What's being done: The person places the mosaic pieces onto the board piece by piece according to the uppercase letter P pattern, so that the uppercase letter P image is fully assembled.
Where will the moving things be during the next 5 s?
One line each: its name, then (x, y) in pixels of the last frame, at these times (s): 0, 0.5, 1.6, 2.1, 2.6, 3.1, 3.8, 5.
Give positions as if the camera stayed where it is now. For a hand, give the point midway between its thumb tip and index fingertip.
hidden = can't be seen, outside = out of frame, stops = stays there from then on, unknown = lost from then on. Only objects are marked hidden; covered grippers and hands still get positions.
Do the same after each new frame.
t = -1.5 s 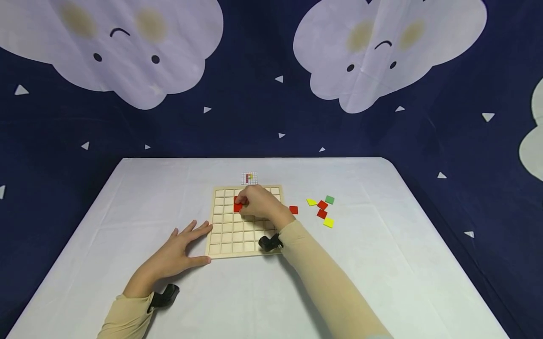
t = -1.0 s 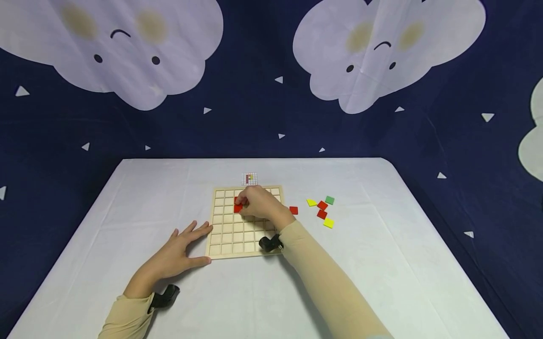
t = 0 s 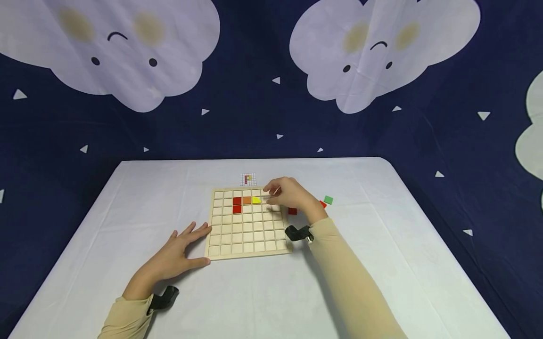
red square mosaic tile: (293, 211) (293, 211) (292, 208) (292, 208) (288, 205) (276, 206) (256, 211) (238, 217)
right hand: (266, 198) (286, 201) (292, 209) (293, 210) (289, 207) (277, 207) (256, 212) (239, 219)

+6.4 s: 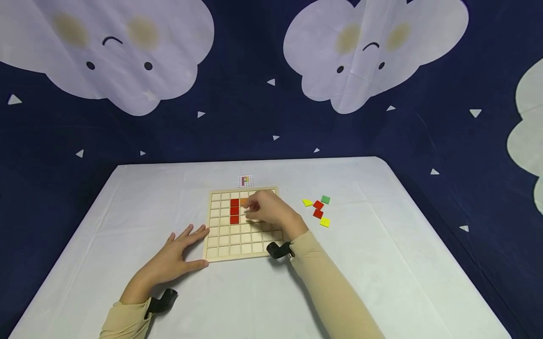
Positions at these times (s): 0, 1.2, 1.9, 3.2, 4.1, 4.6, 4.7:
red square mosaic tile: (318, 205) (318, 205) (318, 205) (319, 203) (317, 201) (307, 201) (304, 201)
right hand: (246, 213) (295, 202) (312, 206) (322, 206) (318, 204) (308, 203) (306, 204)

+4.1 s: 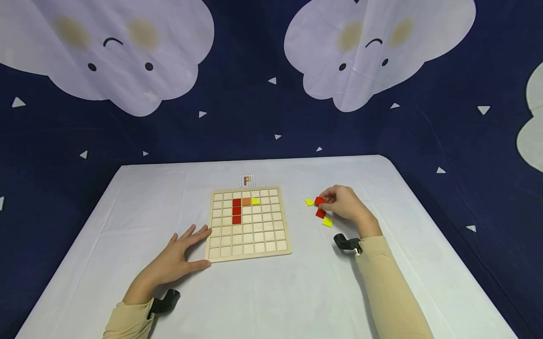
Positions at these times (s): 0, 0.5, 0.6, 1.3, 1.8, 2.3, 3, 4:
red square mosaic tile: (319, 201) (309, 201) (306, 201) (291, 205) (274, 210) (257, 217) (242, 223) (236, 229)
right hand: (321, 204) (310, 203) (308, 204) (292, 207) (275, 212) (258, 219) (244, 226) (237, 231)

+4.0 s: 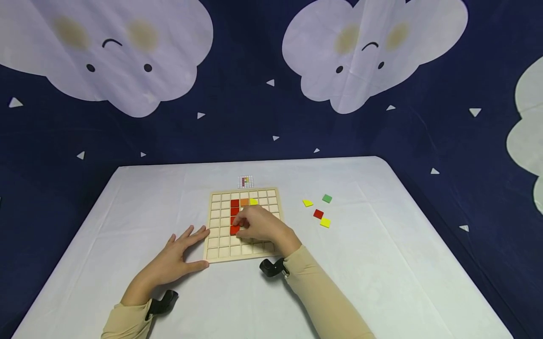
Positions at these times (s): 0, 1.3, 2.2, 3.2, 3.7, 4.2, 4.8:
right hand: (236, 232) (237, 231) (274, 211) (313, 212) stops

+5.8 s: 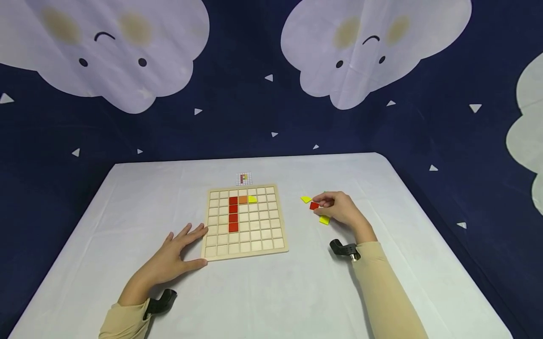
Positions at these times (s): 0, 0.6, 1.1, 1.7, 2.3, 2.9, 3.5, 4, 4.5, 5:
red square mosaic tile: (314, 206) (314, 205) (306, 202) (284, 205) (259, 216) (241, 228) (233, 237) stops
right hand: (315, 207) (317, 209) (310, 205) (287, 208) (262, 219) (244, 231) (237, 238) stops

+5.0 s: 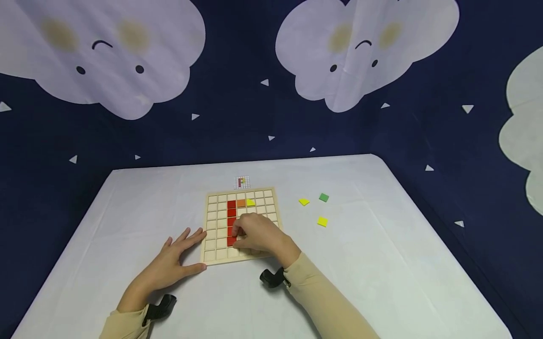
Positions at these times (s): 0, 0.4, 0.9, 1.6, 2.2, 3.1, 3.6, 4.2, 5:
right hand: (234, 243) (234, 243) (235, 242) (239, 236) (279, 207) (324, 198) stops

